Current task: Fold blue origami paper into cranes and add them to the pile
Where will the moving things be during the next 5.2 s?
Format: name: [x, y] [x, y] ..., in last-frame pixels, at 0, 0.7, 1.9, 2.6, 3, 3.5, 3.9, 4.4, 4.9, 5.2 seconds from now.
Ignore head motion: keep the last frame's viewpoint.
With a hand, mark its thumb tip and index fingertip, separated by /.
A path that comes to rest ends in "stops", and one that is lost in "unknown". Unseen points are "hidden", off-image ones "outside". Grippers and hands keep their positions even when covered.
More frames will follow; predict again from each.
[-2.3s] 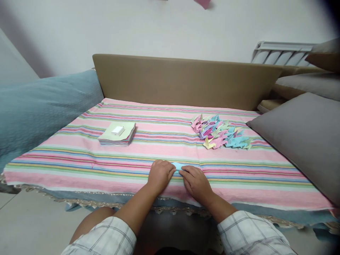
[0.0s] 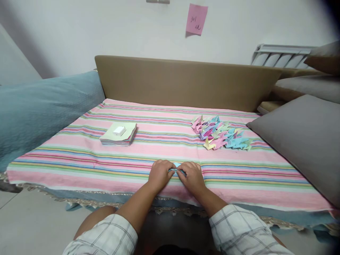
left hand: [174, 172]/[175, 169] [174, 172]/[176, 175] [173, 184]/[181, 177] [181, 190]/[179, 175] [169, 175]/[177, 172] [175, 175]/[175, 176] [175, 174]/[174, 175] [174, 171]/[173, 175] [173, 171]/[173, 171] [174, 171]/[175, 169]
right hand: [177, 171]/[177, 171] [179, 173]/[179, 174] [186, 176]/[178, 172] [186, 175]/[178, 172] [184, 174]/[178, 171] [179, 175]/[178, 175] [179, 174]/[178, 174] [179, 170]/[179, 174] stops

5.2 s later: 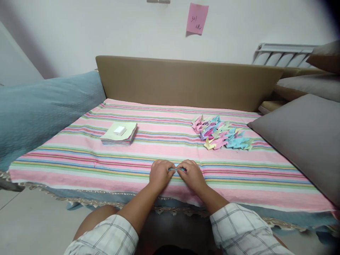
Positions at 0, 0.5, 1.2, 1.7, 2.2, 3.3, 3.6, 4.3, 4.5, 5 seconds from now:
right hand: [178, 169]/[176, 169] [179, 171]/[178, 172] [186, 175]/[179, 173] [183, 173]/[178, 171] [180, 171]/[178, 170] stops

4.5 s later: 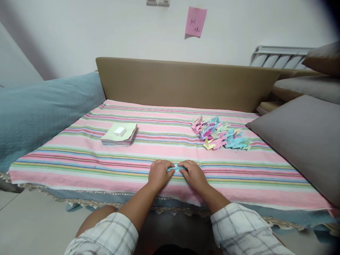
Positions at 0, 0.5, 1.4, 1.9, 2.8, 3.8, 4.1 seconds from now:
light blue origami paper: [177, 168] [176, 168] [179, 168] [175, 167] [174, 167] [168, 169] [168, 169]
left hand: [174, 170]/[175, 167] [172, 171]/[176, 168] [170, 176]/[177, 173] [166, 177]/[175, 172] [169, 184]/[176, 170] [162, 171]/[163, 172] [162, 171]/[163, 173]
right hand: [181, 169]/[178, 166] [180, 169]/[177, 170] [189, 172]/[184, 172] [174, 189]/[172, 171] [174, 184]/[172, 170] [172, 172]/[170, 172] [173, 172]/[171, 173]

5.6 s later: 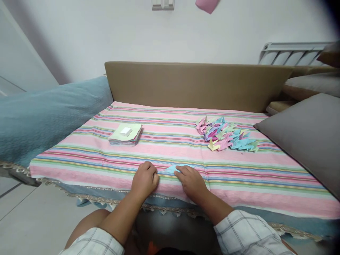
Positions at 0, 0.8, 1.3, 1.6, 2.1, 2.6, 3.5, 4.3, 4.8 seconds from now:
light blue origami paper: [172, 170] [182, 167] [179, 176] stops
left hand: [156, 174]/[161, 172] [172, 186]/[180, 172] [172, 182]/[181, 172] [173, 182]/[180, 171] [175, 184]/[179, 176] [178, 178]/[178, 178] [177, 175]/[176, 175] [176, 171]/[173, 174] [176, 171]/[173, 171]
right hand: [180, 177]/[174, 172] [200, 171]/[193, 168] [188, 177]/[182, 176] [185, 178]/[179, 175] [184, 180]/[179, 177] [185, 181]/[180, 176] [180, 175]/[181, 173] [180, 170]/[182, 173] [181, 170]/[182, 171]

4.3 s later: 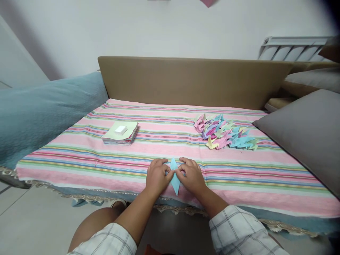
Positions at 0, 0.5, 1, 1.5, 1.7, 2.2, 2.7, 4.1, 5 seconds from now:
left hand: [173, 171]/[170, 175] [172, 171]/[170, 171] [172, 172]/[173, 164] [171, 170]/[173, 165] [171, 171]/[173, 166] [171, 171]/[173, 166] [171, 171]/[171, 164] [174, 173]/[173, 173] [177, 178]/[177, 178]
right hand: [177, 170]/[179, 174] [178, 170]/[179, 171] [177, 170]/[175, 164] [177, 169]/[175, 164] [177, 170]/[174, 165] [178, 171]/[176, 169] [178, 171]/[175, 164] [181, 172]/[177, 167] [183, 180]/[179, 178]

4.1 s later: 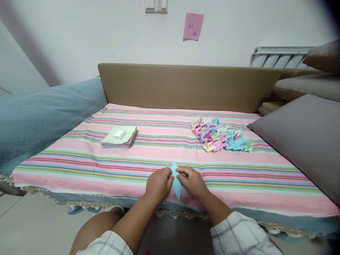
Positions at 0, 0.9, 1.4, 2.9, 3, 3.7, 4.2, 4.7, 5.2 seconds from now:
light blue origami paper: [176, 180] [175, 175] [175, 171] stops
left hand: [172, 177]/[171, 177] [175, 181]/[175, 181] [174, 177]/[171, 181] [174, 177]/[175, 173] [173, 175]/[174, 174] [172, 175]/[173, 173] [172, 176]/[173, 169] [172, 176]/[172, 165] [174, 176]/[172, 166]
right hand: [179, 175]/[175, 170] [181, 183]/[177, 181] [178, 176]/[179, 179] [178, 175]/[175, 170] [178, 174]/[175, 171] [178, 174]/[178, 175] [179, 175]/[175, 170] [179, 174]/[175, 164] [179, 174]/[177, 165]

